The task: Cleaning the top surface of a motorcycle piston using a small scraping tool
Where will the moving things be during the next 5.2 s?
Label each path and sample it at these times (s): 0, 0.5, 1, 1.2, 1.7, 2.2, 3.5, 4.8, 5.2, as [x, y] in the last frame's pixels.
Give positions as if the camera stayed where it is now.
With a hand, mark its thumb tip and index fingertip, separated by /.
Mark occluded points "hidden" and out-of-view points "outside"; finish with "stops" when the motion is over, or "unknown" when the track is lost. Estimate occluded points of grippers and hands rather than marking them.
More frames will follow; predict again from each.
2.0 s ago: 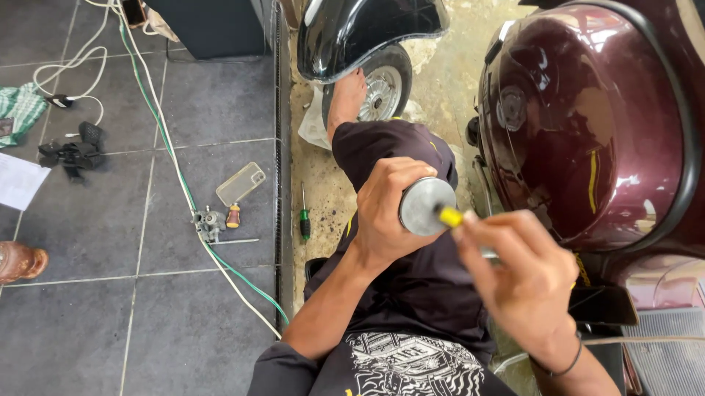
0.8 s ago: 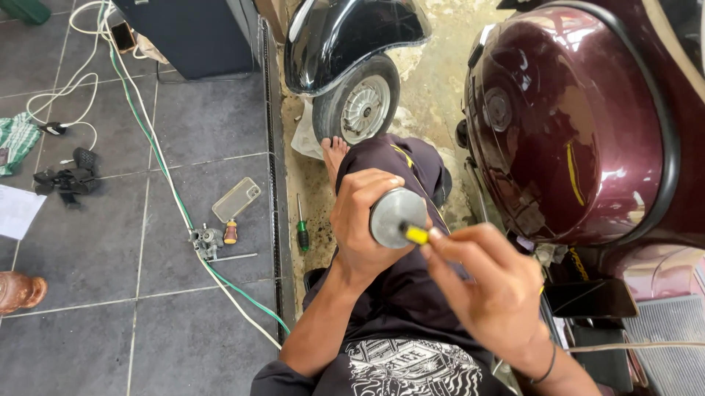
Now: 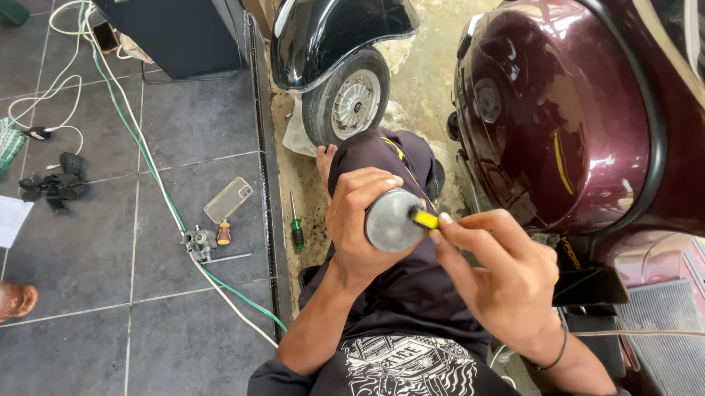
small yellow wire brush: [427, 220] [423, 223] [419, 223] [413, 227] [406, 227] [415, 219] [405, 229] [418, 207] [402, 227]
left hand: [435, 213]/[393, 184] [428, 212]/[391, 184] [423, 206]/[389, 183] [423, 208]/[388, 184] [419, 207]/[385, 182] [425, 214]/[386, 185] [408, 204]/[391, 184] [405, 195]/[399, 186] [400, 195]/[395, 185]
right hand: [437, 233]/[446, 229] [431, 239]/[441, 229] [428, 238]/[438, 229] [424, 247]/[432, 232] [415, 242]/[425, 231] [425, 234]/[433, 227] [416, 242]/[424, 235] [428, 221]/[434, 217] [412, 244]/[419, 232]

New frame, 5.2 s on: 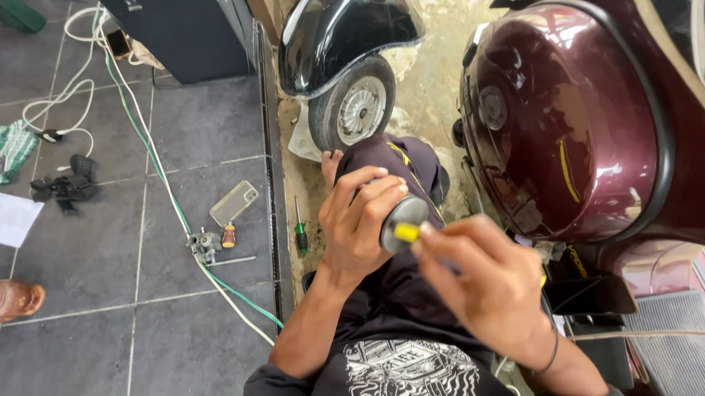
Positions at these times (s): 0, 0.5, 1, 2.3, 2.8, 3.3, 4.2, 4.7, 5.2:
round grey metal piston: [403, 223] [395, 224] [393, 226] [395, 240] [397, 242] [416, 250] [429, 251] [419, 246] [413, 246]
small yellow wire brush: [408, 232] [415, 226] [412, 232] [422, 248] [424, 249] [443, 248] [455, 264] [437, 266] [435, 257]
left hand: [406, 201]/[401, 190] [409, 203]/[395, 189] [414, 214]/[394, 192] [428, 239]/[397, 202] [434, 248]/[398, 203] [458, 248]/[423, 212] [463, 259]/[438, 215] [456, 264]/[426, 211] [457, 259]/[424, 212]
right hand: [417, 249]/[425, 237] [418, 240]/[430, 228] [421, 237]/[429, 233] [418, 247]/[447, 251] [416, 255]/[449, 251] [441, 249]/[476, 253] [447, 266]/[485, 263] [437, 265]/[472, 263] [431, 257]/[466, 256]

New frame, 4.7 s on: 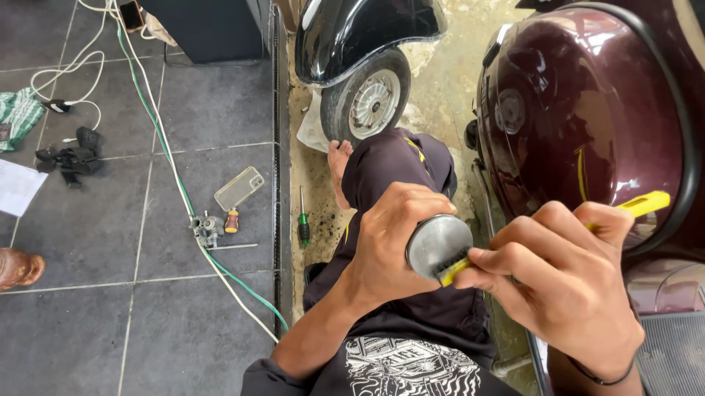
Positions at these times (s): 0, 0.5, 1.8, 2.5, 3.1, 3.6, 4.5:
round grey metal piston: [438, 247] [432, 247] [430, 245] [427, 243] stops
small yellow wire brush: [456, 270] [455, 260] [494, 233] [446, 272] [451, 258] [446, 266] [460, 248]
left hand: [476, 269]/[448, 211] [477, 264]/[447, 213] [468, 242]/[449, 212] [467, 241]/[445, 211] [466, 249]/[439, 207] [465, 248]/[438, 208] [459, 253]/[437, 211]
right hand: [456, 268]/[492, 268] [451, 259]/[487, 261] [463, 207]/[509, 243] [458, 219]/[496, 263] [469, 203]/[503, 250] [467, 208]/[499, 260] [483, 193]/[517, 244]

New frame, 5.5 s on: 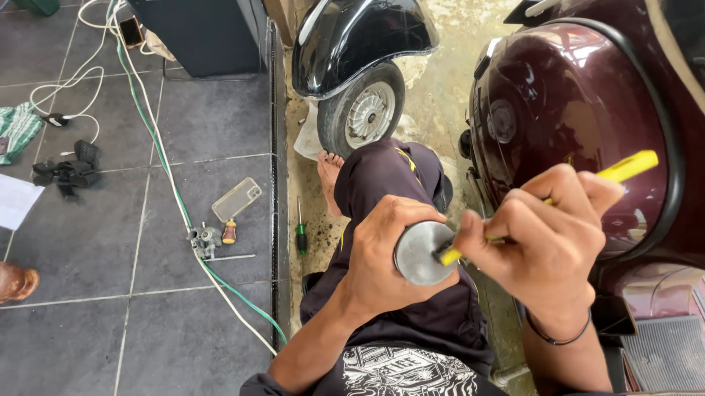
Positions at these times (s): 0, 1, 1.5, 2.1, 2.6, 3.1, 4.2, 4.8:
small yellow wire brush: [452, 255] [439, 268] [431, 277] [445, 248] [444, 244] [442, 227] [407, 261] [440, 243]
left hand: [455, 255]/[438, 220] [459, 255]/[437, 220] [453, 237]/[437, 219] [451, 251]/[435, 219] [451, 252]/[434, 218] [451, 239]/[431, 207] [434, 219]/[434, 210] [448, 243]/[427, 206]
right hand: [470, 197]/[509, 249] [453, 213]/[493, 261] [441, 222]/[482, 265] [461, 191]/[503, 245] [459, 188]/[500, 238] [462, 167]/[500, 223] [433, 201]/[466, 250] [463, 185]/[500, 242]

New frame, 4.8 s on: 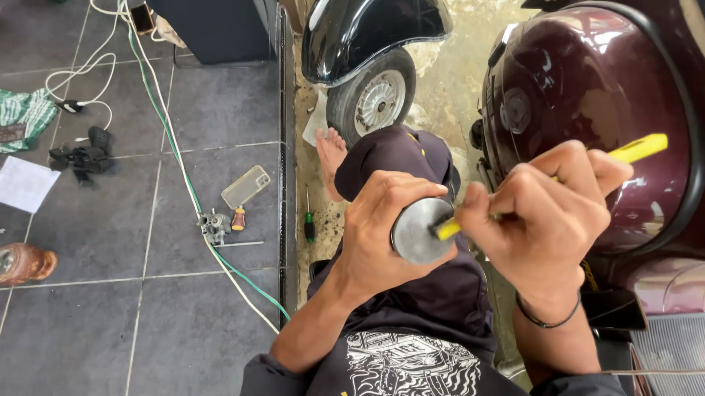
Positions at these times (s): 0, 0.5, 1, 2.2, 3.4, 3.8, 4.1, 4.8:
small yellow wire brush: [449, 229] [451, 238] [447, 247] [446, 248] [439, 250] [436, 242] [426, 250] [532, 174]
left hand: [457, 230]/[437, 191] [457, 238]/[433, 196] [459, 243]/[433, 198] [460, 244]/[432, 198] [461, 233]/[432, 197] [461, 238]/[436, 201] [464, 235]/[436, 202] [463, 228]/[430, 190]
right hand: [475, 170]/[511, 228] [473, 179]/[505, 235] [466, 191]/[498, 239] [471, 187]/[506, 244] [467, 192]/[492, 239] [457, 185]/[492, 228] [444, 192]/[489, 240] [493, 138]/[530, 188]

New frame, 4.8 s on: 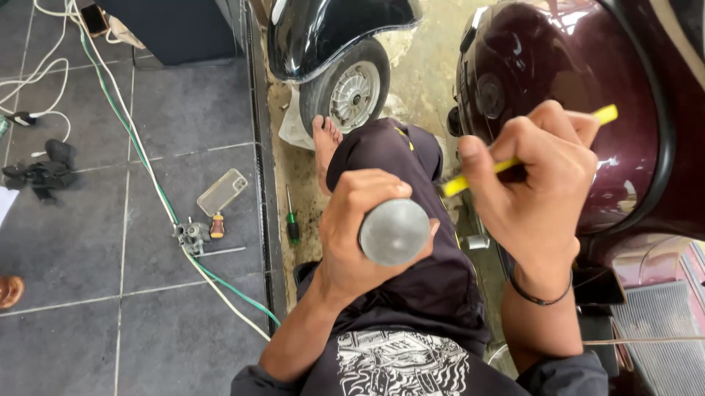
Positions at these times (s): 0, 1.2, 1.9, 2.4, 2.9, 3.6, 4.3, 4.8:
round grey metal piston: [393, 232] [394, 212] [388, 208] [386, 213] [381, 214] [375, 214] [382, 227] [382, 226]
small yellow wire brush: [504, 166] [466, 202] [435, 228] [416, 240] [393, 235] [395, 234] [382, 257] [383, 256]
left hand: [439, 226]/[401, 191] [431, 196]/[395, 172] [425, 210]/[378, 168] [417, 215]/[383, 177] [414, 210]/[374, 174] [411, 202]/[370, 177] [415, 222]/[381, 187] [414, 222]/[381, 184]
right hand: [463, 131]/[504, 180] [424, 203]/[460, 200] [393, 245]/[432, 222] [399, 248]/[411, 228] [398, 247]/[414, 239] [395, 246]/[416, 240] [385, 268]/[406, 257] [387, 267]/[405, 254]

